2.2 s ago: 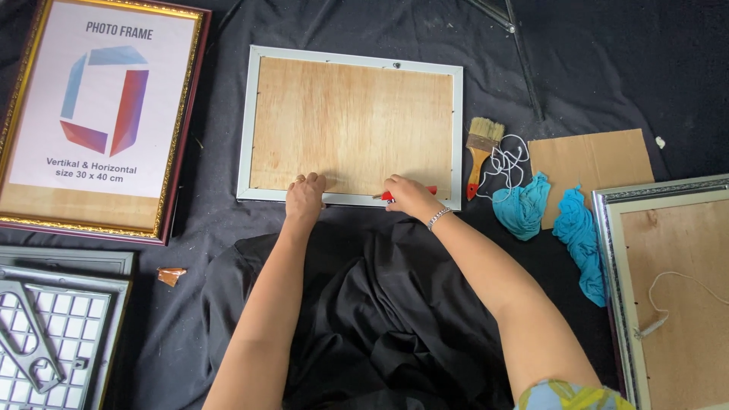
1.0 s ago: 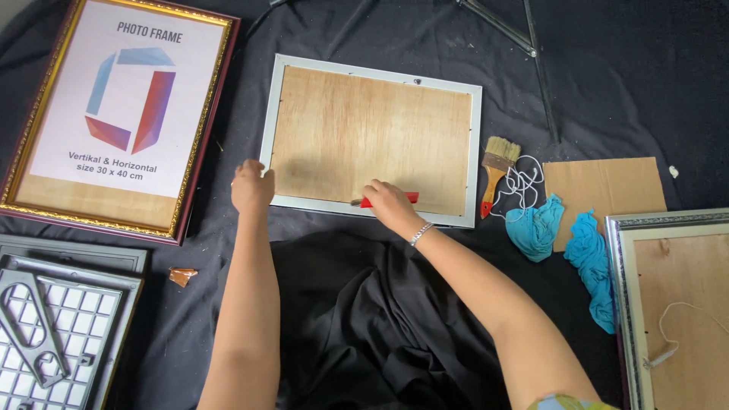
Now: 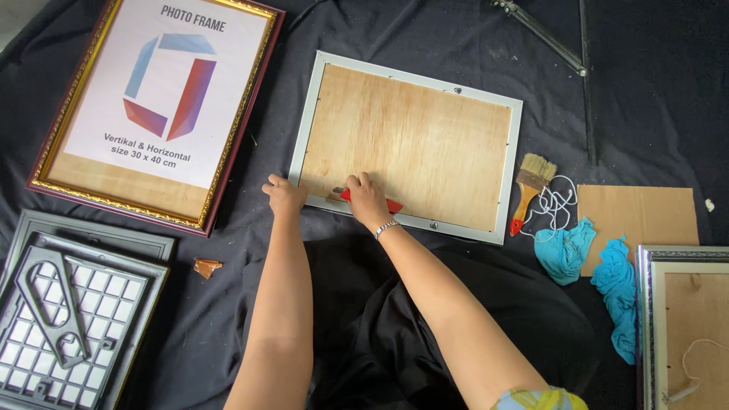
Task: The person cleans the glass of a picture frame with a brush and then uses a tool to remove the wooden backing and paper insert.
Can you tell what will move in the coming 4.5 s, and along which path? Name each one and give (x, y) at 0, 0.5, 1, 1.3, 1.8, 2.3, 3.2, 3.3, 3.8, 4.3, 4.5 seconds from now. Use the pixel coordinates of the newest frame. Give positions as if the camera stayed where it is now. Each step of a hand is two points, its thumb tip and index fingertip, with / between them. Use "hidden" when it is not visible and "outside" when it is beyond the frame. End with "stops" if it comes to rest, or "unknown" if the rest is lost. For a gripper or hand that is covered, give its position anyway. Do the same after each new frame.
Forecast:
red utility knife: (369, 199) (360, 195) (364, 194) (368, 200) (370, 200) (372, 198) (373, 193) (374, 194) (377, 200) (400, 194) (473, 151)
left hand: (303, 184)/(280, 185) (318, 151)/(302, 139) (317, 111)/(302, 108) (311, 111)/(300, 111) (308, 112)/(297, 111) (310, 85)/(302, 72) (329, 61)/(331, 61) (365, 65)/(374, 58) (390, 84)/(390, 75) (410, 108)/(399, 90) (419, 166)/(407, 144)
right hand: (352, 199)/(353, 187) (344, 192)/(351, 184) (343, 187)/(355, 197) (346, 178)/(350, 193) (349, 176)/(352, 191) (351, 174)/(354, 190) (351, 172)/(355, 188) (352, 173)/(356, 188) (354, 171)/(357, 189) (387, 169)/(385, 183) (465, 146)/(464, 152)

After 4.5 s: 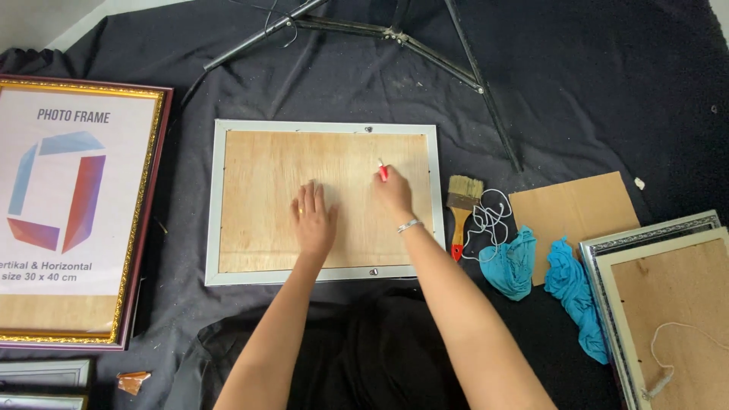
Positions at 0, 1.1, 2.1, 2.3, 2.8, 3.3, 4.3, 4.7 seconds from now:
red utility knife: (386, 178) (452, 131) (450, 135) (440, 139) (409, 203) (410, 231) (422, 237) (442, 219)
left hand: (336, 205)/(320, 186) (339, 208)/(322, 186) (340, 207)/(323, 185) (339, 210)/(323, 187) (343, 222)/(328, 200) (343, 263)/(339, 244) (360, 311)/(343, 296) (375, 330)/(362, 321)
right hand: (377, 175)/(379, 180) (429, 125)/(426, 122) (427, 123)/(426, 121) (408, 137)/(417, 122) (396, 204)/(409, 185) (423, 212)/(413, 216) (428, 233)/(427, 224) (451, 202)/(436, 210)

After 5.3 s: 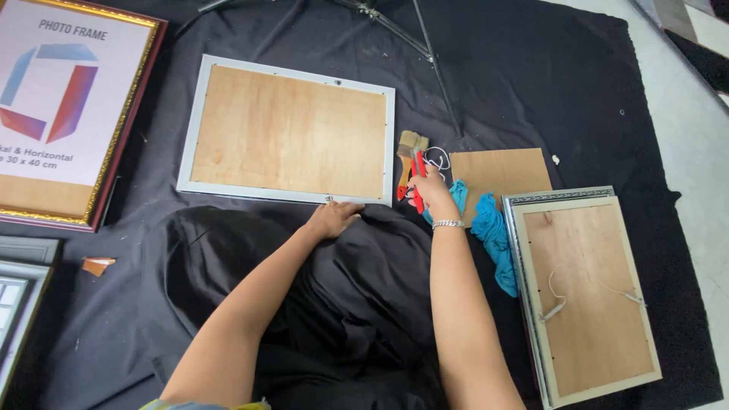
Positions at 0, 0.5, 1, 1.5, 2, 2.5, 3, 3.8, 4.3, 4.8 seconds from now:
red utility knife: (418, 180) (406, 163) (399, 170) (396, 166) (397, 161) (392, 167) (395, 170) (413, 181) stops
left hand: (359, 215)/(360, 209) (361, 256)/(366, 231) (332, 186)/(331, 182) (338, 174)/(334, 156) (346, 190)/(339, 159) (346, 192)/(339, 160) (344, 194)/(339, 161) (347, 199)/(339, 159) stops
right hand: (412, 180)/(418, 169) (400, 156)/(405, 151) (398, 167)/(404, 168) (391, 158)/(406, 165) (392, 163)/(400, 163) (390, 169)/(393, 167) (394, 173)/(395, 168) (393, 161)/(397, 169) (394, 153)/(396, 169) (390, 153)/(393, 170)

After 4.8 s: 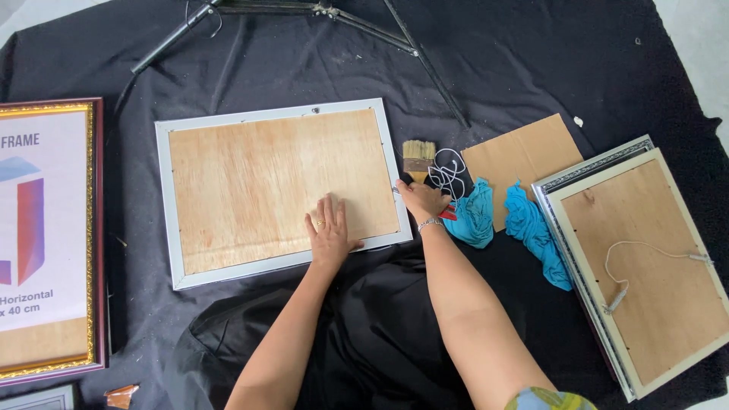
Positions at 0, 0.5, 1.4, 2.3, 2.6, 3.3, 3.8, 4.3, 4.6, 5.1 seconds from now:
red utility knife: (433, 206) (434, 206) (436, 207) (439, 201) (413, 209) (415, 212) (445, 211) stops
plywood backing board: (281, 188) (281, 188) (281, 188) (281, 188) (284, 181) (288, 182) (292, 177) (281, 152) (272, 161) (109, 181)
left hand: (362, 246)/(341, 201) (363, 246)/(342, 201) (364, 246)/(343, 201) (366, 243)/(343, 199) (365, 240)/(342, 192) (359, 235)/(347, 199) (321, 211)/(297, 193) (289, 221)/(296, 221) (275, 222)/(280, 215) (172, 222)/(181, 216)
right hand: (400, 179)/(406, 192) (398, 180)/(406, 194) (399, 178)/(407, 197) (397, 174)/(408, 190) (395, 166)/(399, 189) (417, 176)/(429, 173) (400, 171)/(394, 179) (411, 158)/(402, 161) (406, 155)/(399, 157) (383, 167)/(376, 176)

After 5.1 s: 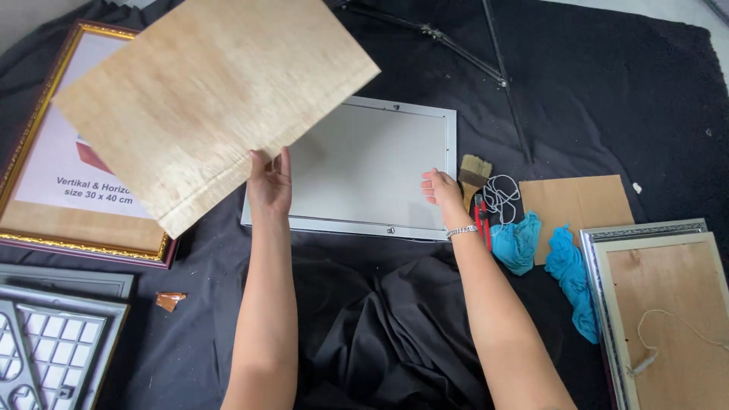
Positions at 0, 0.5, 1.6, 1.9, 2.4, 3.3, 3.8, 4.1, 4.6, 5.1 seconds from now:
plywood backing board: (216, 102) (146, 146) (154, 142) stops
left hand: (251, 152)/(258, 151) (191, 161)/(206, 159) (287, 196)/(243, 171) (281, 203)/(243, 169) (279, 203)/(243, 168) (280, 202)/(246, 169) (283, 195)/(253, 173) (266, 164)/(253, 172) (278, 179)/(265, 170) (276, 170)/(265, 158)
right hand: (434, 166)/(425, 174) (416, 183)/(411, 184) (421, 217)/(452, 185) (423, 222)/(451, 186) (423, 222)/(451, 186) (422, 203)/(440, 192) (435, 186)/(444, 182) (438, 191)/(444, 186) stops

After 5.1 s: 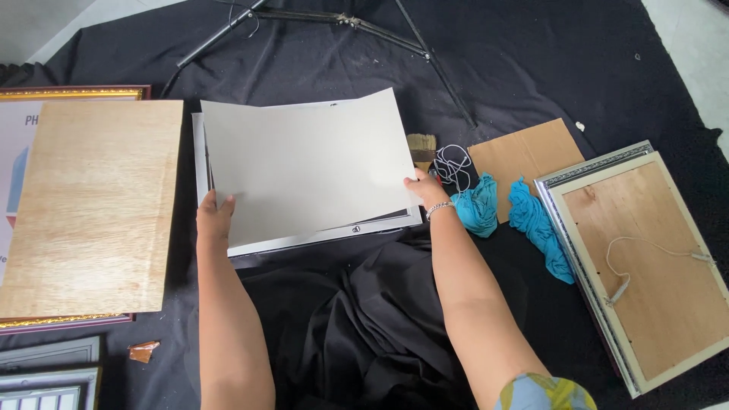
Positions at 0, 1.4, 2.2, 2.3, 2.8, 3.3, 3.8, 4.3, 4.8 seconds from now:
grey paper insert sheet: (310, 169) (76, 201) (85, 189) stops
wooden-handled paintbrush: (421, 158) (421, 158) (419, 162) (418, 161) (422, 137) (371, 160) (342, 172) (365, 178) (229, 209)
left hand: (229, 198)/(216, 189) (112, 258)/(107, 271) (243, 185)/(210, 168) (243, 205)/(218, 193) (226, 198)/(214, 197) (227, 196)/(216, 196) (229, 192)/(223, 193) (223, 188)/(220, 186) (176, 185)/(173, 181)
right hand: (403, 176)/(410, 169) (441, 145)/(422, 149) (411, 182)/(426, 170) (416, 181)/(425, 169) (421, 151)/(432, 141) (385, 156)/(394, 140) (337, 174)/(347, 173) (365, 169)/(372, 173) (230, 201)/(237, 208)

